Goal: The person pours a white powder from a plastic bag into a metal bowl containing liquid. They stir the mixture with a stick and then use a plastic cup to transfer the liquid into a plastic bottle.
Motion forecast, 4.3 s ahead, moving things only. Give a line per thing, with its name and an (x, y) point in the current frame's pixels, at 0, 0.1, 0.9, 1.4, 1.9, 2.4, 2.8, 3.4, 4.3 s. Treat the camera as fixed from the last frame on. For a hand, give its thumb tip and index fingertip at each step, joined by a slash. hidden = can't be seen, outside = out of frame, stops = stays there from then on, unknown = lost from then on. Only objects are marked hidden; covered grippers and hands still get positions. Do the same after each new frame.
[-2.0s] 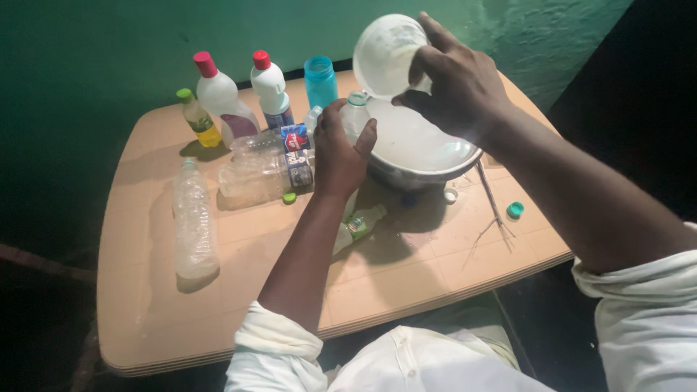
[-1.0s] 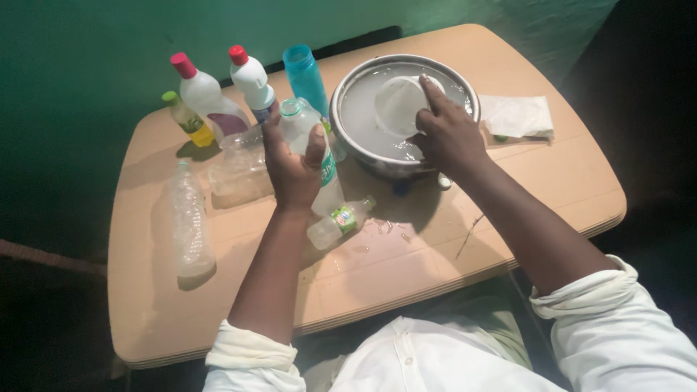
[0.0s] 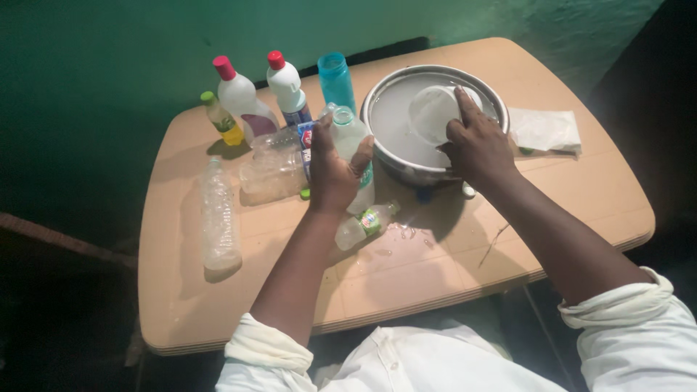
translucent white plastic cup: (438, 113) (437, 112) (443, 98) (438, 93) (453, 80) (457, 85) (444, 95) (403, 59) (367, 46)
right hand: (444, 151)/(456, 136) (440, 148)/(454, 135) (442, 139)/(461, 125) (445, 131)/(460, 117) (450, 126)/(454, 124) (459, 135)/(456, 128) (457, 129)/(470, 115) (422, 105)/(433, 80) (392, 94)/(404, 69)

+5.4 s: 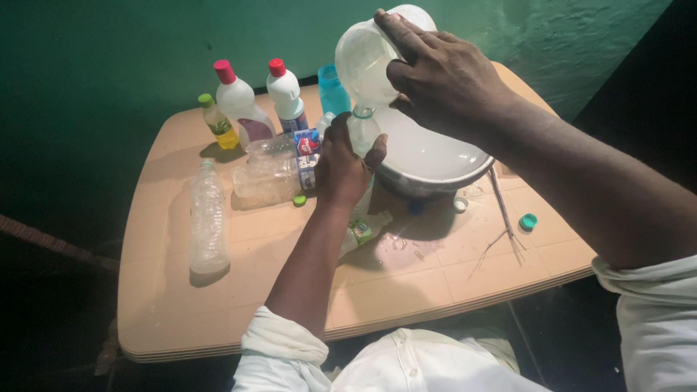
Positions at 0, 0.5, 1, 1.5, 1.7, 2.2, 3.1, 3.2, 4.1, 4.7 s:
translucent white plastic cup: (377, 58) (377, 53) (374, 51) (373, 49) (372, 47) (371, 47) (367, 56) (371, 62) (448, 113) (449, 113)
right hand: (394, 105)/(406, 82) (394, 103)/(407, 76) (395, 95)/(406, 74) (399, 87)/(407, 74) (400, 84)/(407, 72) (396, 80)/(406, 72) (390, 97)/(400, 83) (388, 112)/(401, 85) (455, 154)/(463, 138) (460, 150)/(472, 135)

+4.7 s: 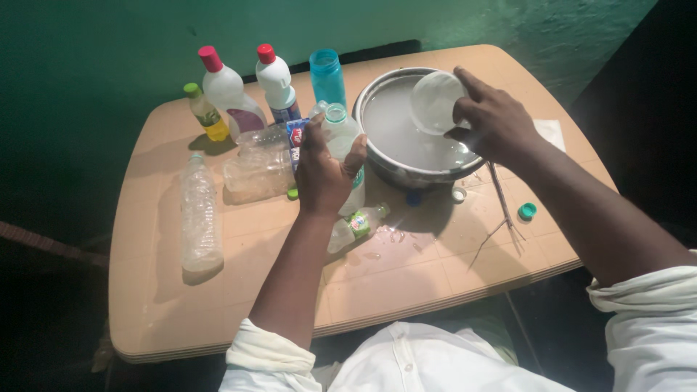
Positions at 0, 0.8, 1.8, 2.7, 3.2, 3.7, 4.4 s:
translucent white plastic cup: (439, 102) (387, 61) (364, 46) (357, 42) (353, 39) (353, 39) (421, 87)
right hand: (450, 140)/(463, 124) (405, 107)/(421, 82) (387, 96)/(398, 71) (382, 85)/(390, 59) (382, 89)/(386, 61) (381, 84)/(387, 60) (430, 128)/(446, 111)

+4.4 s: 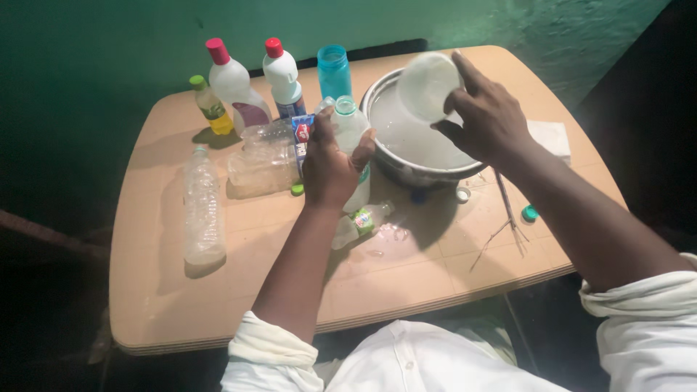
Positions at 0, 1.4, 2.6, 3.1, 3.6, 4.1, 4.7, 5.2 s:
translucent white plastic cup: (429, 87) (450, 103) (410, 59) (389, 48) (379, 42) (376, 42) (374, 38) (374, 35)
right hand: (437, 129)/(454, 112) (452, 146)/(463, 137) (420, 109)/(437, 86) (405, 104)/(421, 80) (396, 98)/(414, 74) (392, 96)/(415, 72) (390, 91)/(409, 65) (390, 82)/(412, 60)

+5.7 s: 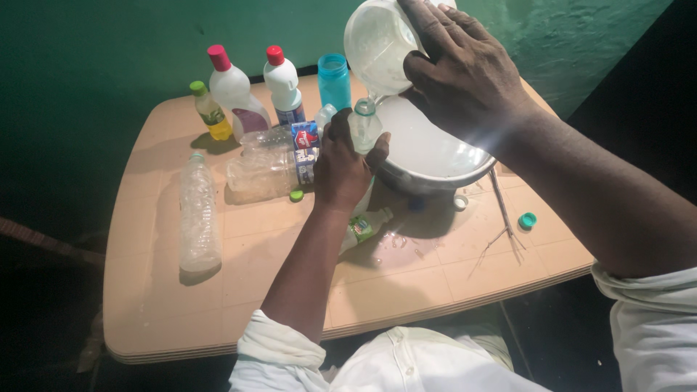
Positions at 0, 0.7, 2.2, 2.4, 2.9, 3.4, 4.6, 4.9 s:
translucent white plastic cup: (388, 44) (386, 46) (462, 113) (463, 115) (461, 118) (431, 101) (384, 51) (381, 51)
right hand: (401, 92)/(425, 75) (407, 95)/(421, 77) (464, 153)/(471, 141) (464, 152)/(474, 142) (461, 152)/(476, 144) (440, 143)/(455, 126) (404, 99)/(423, 80) (404, 100)/(415, 77)

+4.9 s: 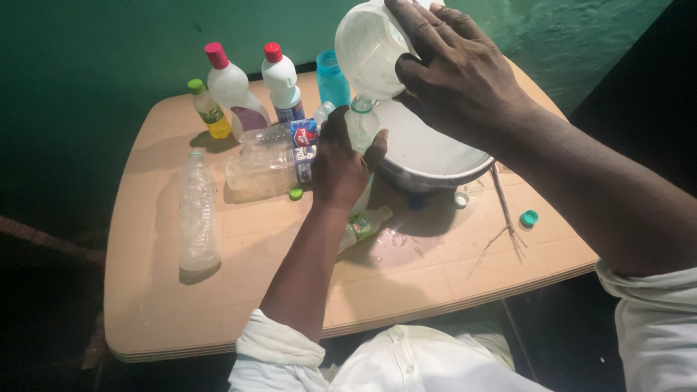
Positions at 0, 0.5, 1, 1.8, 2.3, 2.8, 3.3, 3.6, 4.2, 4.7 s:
translucent white plastic cup: (378, 47) (377, 42) (374, 41) (373, 52) (442, 101) (450, 110) (456, 108) (455, 108) (434, 104) (402, 52)
right hand: (402, 97)/(413, 73) (399, 89)/(416, 70) (398, 89)/(412, 69) (395, 105)/(407, 79) (444, 138)/(457, 126) (449, 147)/(462, 136) (452, 147)/(463, 136) (453, 146)/(463, 137) (444, 144)/(458, 129) (418, 106)/(431, 81)

